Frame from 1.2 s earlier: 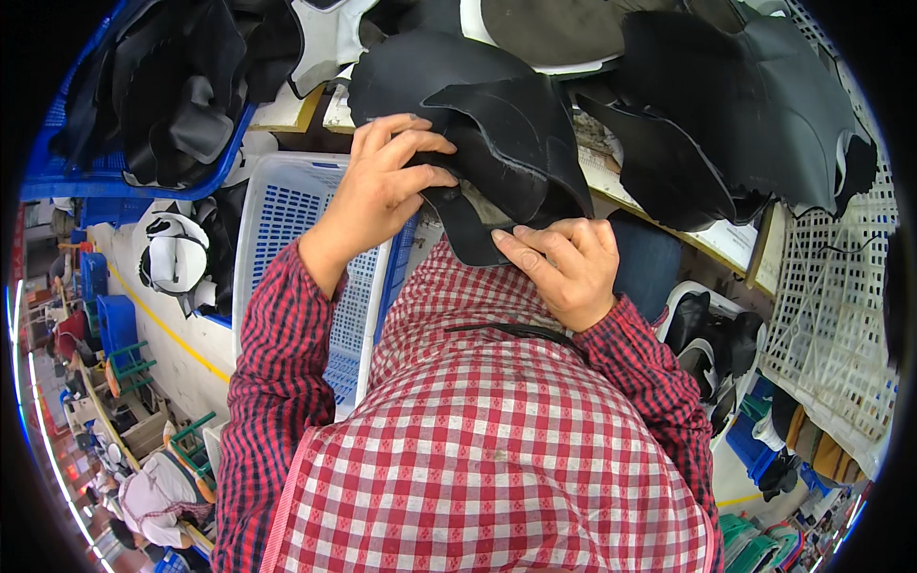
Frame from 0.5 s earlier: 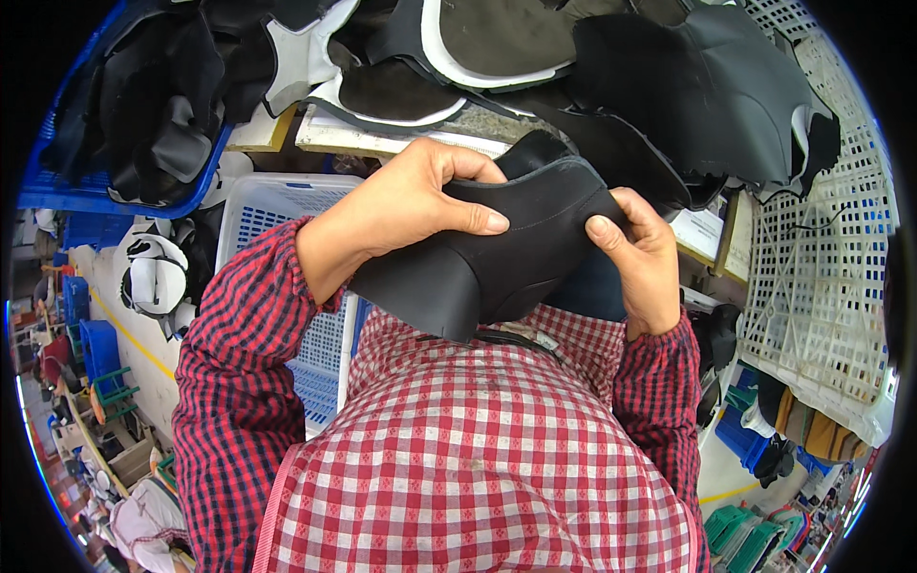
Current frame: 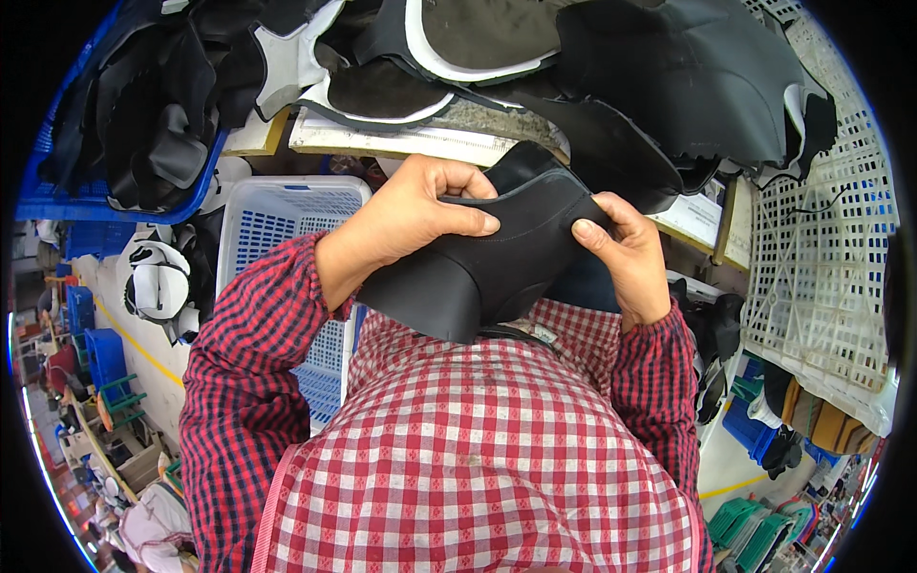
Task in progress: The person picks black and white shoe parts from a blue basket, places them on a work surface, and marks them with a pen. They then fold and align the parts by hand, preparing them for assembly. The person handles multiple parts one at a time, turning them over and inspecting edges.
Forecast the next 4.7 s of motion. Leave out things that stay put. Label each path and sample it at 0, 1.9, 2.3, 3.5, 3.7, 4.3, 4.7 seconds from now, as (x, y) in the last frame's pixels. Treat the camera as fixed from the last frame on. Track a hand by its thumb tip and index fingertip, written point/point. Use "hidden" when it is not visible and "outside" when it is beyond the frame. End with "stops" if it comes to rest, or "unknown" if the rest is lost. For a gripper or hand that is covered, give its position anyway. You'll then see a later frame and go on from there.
black shoe upper with white and brown lining: (351, 64) (351, 64) (351, 64) (351, 64) (356, 49) (347, 27) (440, 67)
right hand: (573, 225)/(571, 217) (444, 171)/(426, 152) (409, 143)/(387, 99) (421, 123)/(412, 90) (405, 126)/(403, 111) (387, 68)/(388, 57) (553, 22)/(518, 14)

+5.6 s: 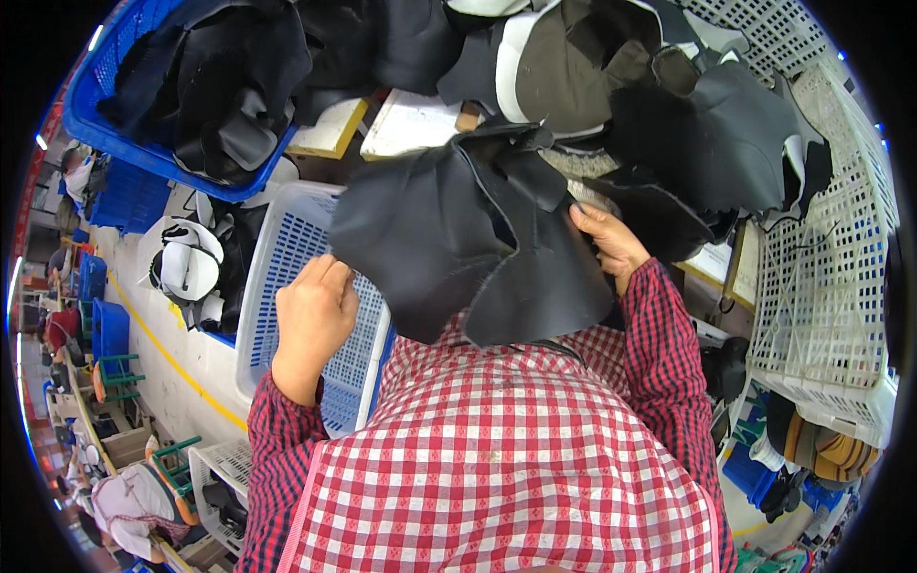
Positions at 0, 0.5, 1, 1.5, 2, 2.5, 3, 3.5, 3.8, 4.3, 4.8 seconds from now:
black shoe upper with white and brown lining: (473, 236) (528, 263) (428, 189) (513, 148) (492, 130) (506, 158) (505, 126) (507, 248) (506, 257) (464, 268) (453, 251)
left hand: (336, 285)/(346, 273) (454, 291)/(507, 269) (376, 232)/(369, 181) (463, 202)/(459, 180) (420, 165)/(424, 144) (444, 208)/(472, 195) (427, 193)/(463, 179) (447, 303)/(464, 293) (462, 322)/(473, 310) (462, 329)/(459, 320) (437, 311)/(452, 303)
right hand: (574, 210)/(559, 211) (578, 236)/(568, 239) (531, 261)/(540, 200) (635, 108)/(638, 96) (610, 176)/(597, 174) (515, 192)/(516, 175) (515, 190)/(511, 170) (527, 287)/(514, 276) (527, 290)/(513, 278) (517, 307)/(500, 273) (482, 310)/(447, 277)

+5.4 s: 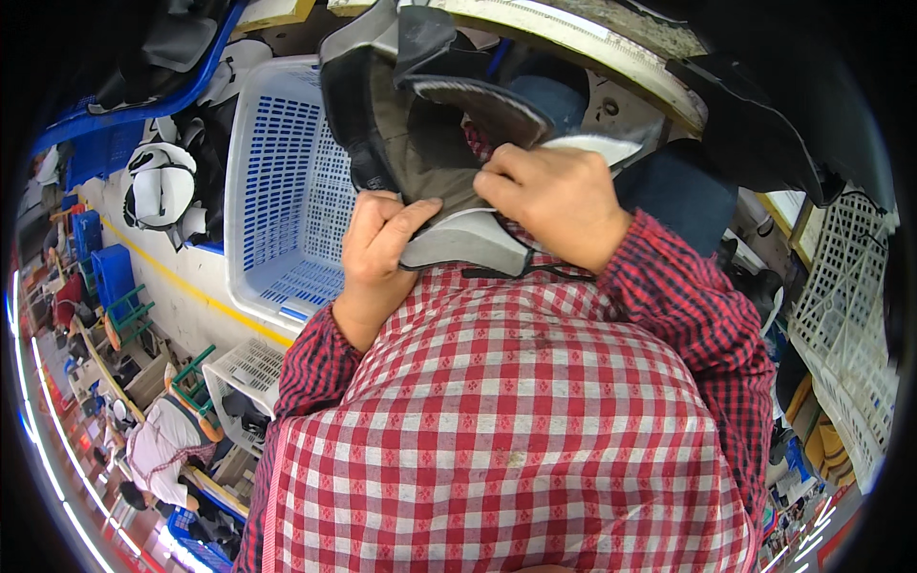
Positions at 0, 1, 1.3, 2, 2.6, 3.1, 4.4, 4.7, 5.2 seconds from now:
black shoe upper with white and brown lining: (444, 150) (468, 154) (452, 142) outside outside outside outside outside outside
left hand: (432, 233)/(434, 203) (429, 236)/(441, 216) (421, 218)/(425, 199) outside (644, 65)/(640, 49) (578, 18)/(657, 10) (518, 73)/(570, 65) (578, 207)/(677, 232) (470, 18)/(486, 10)
right hand: (508, 194)/(494, 185) (531, 261)/(511, 223) (502, 213)/(499, 189) outside (646, 3)/outside outside outside unknown

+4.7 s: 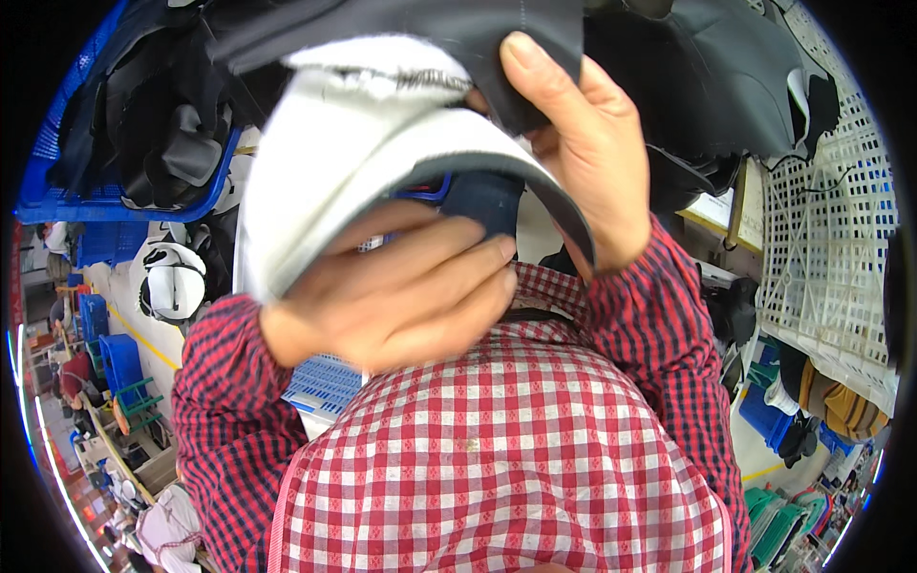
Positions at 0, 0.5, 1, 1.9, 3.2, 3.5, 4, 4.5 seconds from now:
black shoe upper with white and brown lining: (408, 115) (414, 106) (399, 107) (519, 187) (583, 243) (586, 252) (582, 253) (576, 253)
left hand: (455, 255)/(505, 250) (403, 158)/(413, 148) (382, 158)/(400, 140) (415, 220)/(416, 220) (548, 288)/(556, 278) (555, 279)/(561, 278) (551, 281)/(569, 270) (541, 285)/(559, 274)
right hand: (522, 67)/(489, 56) (465, 119)/(459, 116) (452, 128)/(445, 126) (573, 235)/(586, 227) (575, 304)/(586, 294) (582, 296)/(585, 294) (573, 292)/(581, 298) (566, 291)/(571, 296)

